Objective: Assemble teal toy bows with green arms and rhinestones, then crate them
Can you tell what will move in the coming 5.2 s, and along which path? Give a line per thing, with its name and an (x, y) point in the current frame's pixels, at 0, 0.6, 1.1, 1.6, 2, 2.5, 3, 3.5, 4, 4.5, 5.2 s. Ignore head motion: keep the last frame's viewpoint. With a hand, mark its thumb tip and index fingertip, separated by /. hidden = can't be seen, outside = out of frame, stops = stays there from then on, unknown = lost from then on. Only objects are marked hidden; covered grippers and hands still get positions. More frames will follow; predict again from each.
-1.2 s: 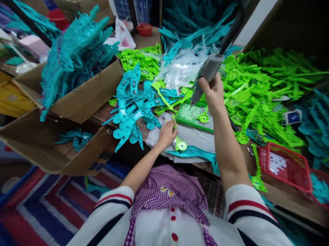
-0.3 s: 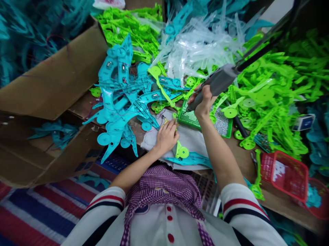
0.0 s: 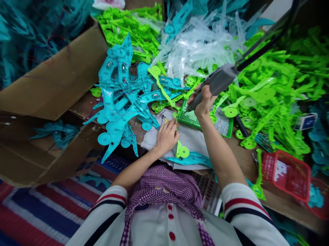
grey electric screwdriver: (215, 85) (200, 83) (189, 83) (225, 75) (218, 87) (243, 84) (215, 116) (190, 116) (283, 127) (284, 140) (253, 101)
teal toy bow body: (194, 159) (194, 159) (194, 159) (194, 159) (194, 159) (194, 159) (194, 159) (194, 159) (194, 159) (228, 170) (218, 167)
green bow arm: (180, 147) (180, 147) (181, 147) (180, 146) (180, 147) (180, 144) (176, 134) (177, 138) (177, 132) (174, 126) (173, 121)
left hand: (176, 131)/(178, 124) (177, 131)/(179, 125) (177, 132)/(179, 126) (177, 131)/(179, 125) (176, 131)/(179, 125) (178, 133)/(179, 125) (186, 167)/(187, 148) (183, 164)/(188, 151) (180, 164)/(187, 149) (180, 156)/(184, 143) (184, 142)/(183, 142)
right hand: (206, 84)/(197, 90) (189, 83)/(181, 87) (178, 85)/(175, 91) (214, 78)/(200, 84) (208, 87)/(195, 90) (237, 84)/(212, 86) (202, 123)/(189, 118) (174, 123)/(176, 126) (264, 136)/(227, 124) (261, 144)/(233, 129) (238, 103)/(220, 105)

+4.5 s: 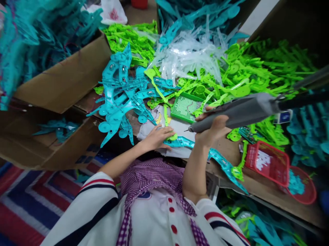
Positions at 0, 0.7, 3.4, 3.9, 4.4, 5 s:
grey electric screwdriver: (236, 113) (220, 90) (171, 117) (190, 116) (226, 111) (214, 79)
teal toy bow body: (210, 152) (204, 151) (203, 152) (203, 152) (195, 147) (202, 147)
green bow arm: (167, 120) (166, 116) hidden hidden (160, 115) (162, 121)
left hand: (172, 146)/(175, 135) (175, 134)/(174, 134) unknown
right hand: (220, 117)/(207, 112) (208, 91)/(199, 96) (160, 123)/(163, 125) (179, 120)/(173, 119) (209, 118)/(207, 112) (209, 129)/(212, 131)

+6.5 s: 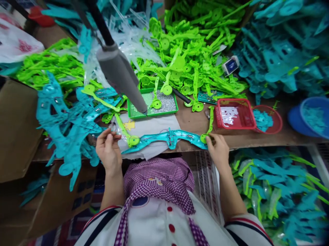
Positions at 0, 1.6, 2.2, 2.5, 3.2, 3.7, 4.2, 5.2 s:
teal toy bow body: (171, 138) (160, 134) (166, 130) (164, 134) (161, 135) stops
green bow arm: (210, 126) hidden (203, 122) (203, 122) (203, 122) (203, 125) stops
clear plastic arm cover: hidden hidden (229, 126) (228, 126) (233, 126) (204, 122) (222, 133) (207, 122)
left hand: (113, 133)/(110, 130) (128, 149)/(131, 146) (169, 128)/(171, 119) (205, 143)/(201, 126) (201, 147)/(203, 133) (200, 143)/(202, 131) (187, 119)/(188, 119) (196, 138)/(196, 132)

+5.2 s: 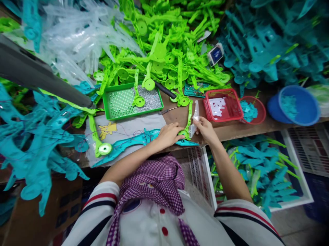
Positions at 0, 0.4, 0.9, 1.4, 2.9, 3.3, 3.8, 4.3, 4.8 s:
teal toy bow body: (145, 138) (145, 138) (145, 138) (145, 138) (145, 138) (145, 138) (145, 138) (151, 139) (162, 136)
clear plastic arm cover: (195, 118) (192, 121) (193, 125) (195, 126) (169, 104) stops
left hand: (184, 137)/(184, 129) (184, 137)/(185, 129) (185, 138)/(185, 130) (185, 138)/(185, 130) (115, 171)/(118, 166) (89, 153)/(96, 142) (134, 126)/(141, 129) (149, 140)/(151, 136) (162, 137)/(162, 136)
right hand: (193, 119)/(194, 121) (191, 119)/(196, 112) (193, 112)/(189, 105) (193, 111)/(194, 108) (84, 137)/(86, 134) (94, 141)/(100, 141) (138, 135)/(143, 126) (157, 140)/(160, 142) (164, 135)/(164, 136)

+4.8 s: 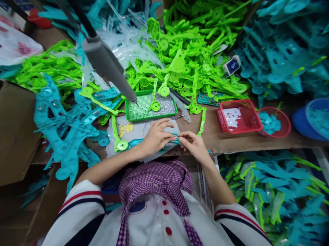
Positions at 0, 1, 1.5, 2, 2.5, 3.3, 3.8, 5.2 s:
teal toy bow body: (174, 139) (155, 137) stops
green bow arm: (202, 124) (200, 127) (199, 130) (199, 130) (198, 131) (197, 132) (197, 132) (195, 134)
left hand: (174, 139)/(175, 139) (194, 140)/(197, 136) (193, 150)/(199, 143) (193, 150)/(198, 142) (193, 150)/(198, 143) (193, 150)/(196, 145) (192, 150)/(195, 146) (202, 132)/(201, 133)
right hand: (178, 137)/(176, 138) (199, 121)/(199, 123) (202, 116)/(206, 120) (199, 118)/(204, 121) (200, 118)/(205, 117) (202, 119)/(198, 115) stops

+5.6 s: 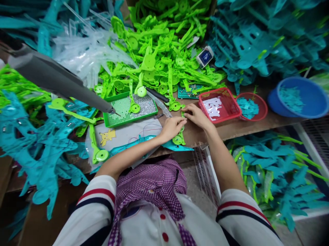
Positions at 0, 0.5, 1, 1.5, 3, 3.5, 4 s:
green bow arm: (181, 131) (183, 121) (182, 129) (182, 129) (181, 132) (181, 134) (181, 130)
left hand: (186, 122)/(188, 122) (189, 126)/(191, 128) (173, 112)/(175, 114) (172, 115)/(178, 108) (186, 119)/(187, 120) (187, 123)/(189, 124) (183, 125)/(186, 124)

